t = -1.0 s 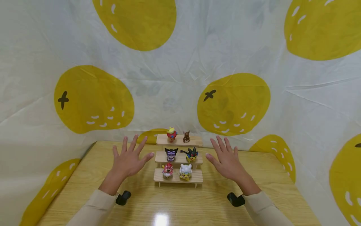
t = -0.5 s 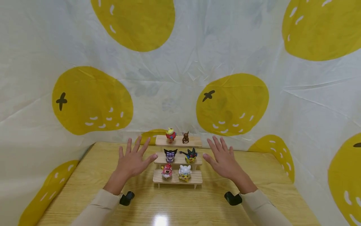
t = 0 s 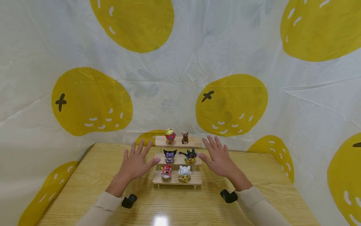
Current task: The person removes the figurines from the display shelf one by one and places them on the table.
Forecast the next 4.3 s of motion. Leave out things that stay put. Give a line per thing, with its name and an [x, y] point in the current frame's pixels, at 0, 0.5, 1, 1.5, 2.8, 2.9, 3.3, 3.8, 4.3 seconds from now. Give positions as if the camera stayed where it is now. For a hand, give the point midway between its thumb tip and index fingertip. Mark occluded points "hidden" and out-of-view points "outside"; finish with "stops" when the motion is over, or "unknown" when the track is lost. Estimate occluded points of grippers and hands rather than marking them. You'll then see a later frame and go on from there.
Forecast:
small brown figurine: [185, 138] [185, 138] [185, 138] [185, 138] [185, 139] [185, 139] [187, 139] [190, 139] [194, 139]
left hand: [158, 150] [160, 153] [162, 154] [164, 156] stops
right hand: [205, 147] [199, 144] [195, 141] [191, 135] [187, 136] [187, 136] [189, 135] [193, 134] [198, 134]

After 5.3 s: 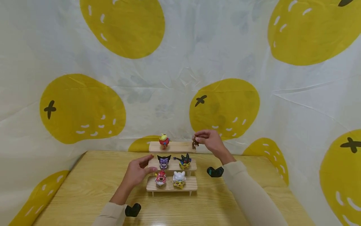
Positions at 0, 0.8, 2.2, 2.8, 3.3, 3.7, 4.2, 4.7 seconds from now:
small brown figurine: [195, 143] [200, 143] [209, 145] [212, 146] [215, 147] [217, 147] [219, 149] [220, 150]
right hand: [200, 137] [205, 138] [213, 140] [216, 142] [219, 143] [221, 144] [223, 145] [225, 146]

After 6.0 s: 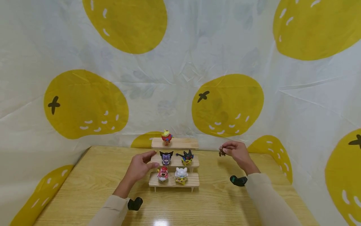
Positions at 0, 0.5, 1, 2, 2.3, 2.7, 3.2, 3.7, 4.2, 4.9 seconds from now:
small brown figurine: [222, 152] [221, 153] [221, 154] [221, 156] [220, 157] [220, 158] [220, 159] [220, 161] stops
right hand: [226, 149] [226, 150] [226, 151] [226, 153] [225, 153] [225, 154] [225, 155] stops

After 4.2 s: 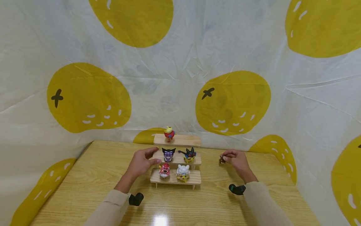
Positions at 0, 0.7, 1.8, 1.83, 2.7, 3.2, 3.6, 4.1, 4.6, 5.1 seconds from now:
right hand: [227, 156] [227, 157] [229, 158] [229, 158] [229, 158] [229, 158] [229, 158] [229, 158] [233, 153] [231, 147]

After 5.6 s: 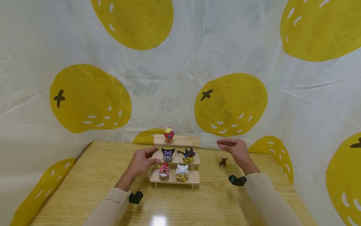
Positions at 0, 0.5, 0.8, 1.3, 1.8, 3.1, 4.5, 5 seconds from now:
right hand: [223, 144] [217, 141] [214, 139] [208, 137] [203, 135] [187, 133] [169, 132] [169, 131]

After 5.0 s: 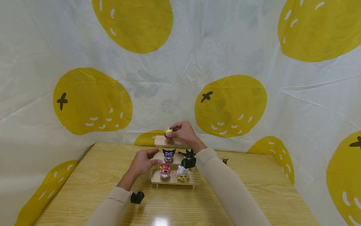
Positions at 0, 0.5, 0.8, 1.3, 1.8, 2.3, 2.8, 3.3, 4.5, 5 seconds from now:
red figurine with yellow top: [169, 134] [170, 134] [172, 134] [175, 134] [177, 135] [179, 135] [181, 135] [184, 135] [189, 135] [192, 136]
right hand: [170, 133] [172, 132] [174, 132] [177, 132] [178, 133] [181, 133] [184, 134] [186, 134] [192, 134] [195, 134]

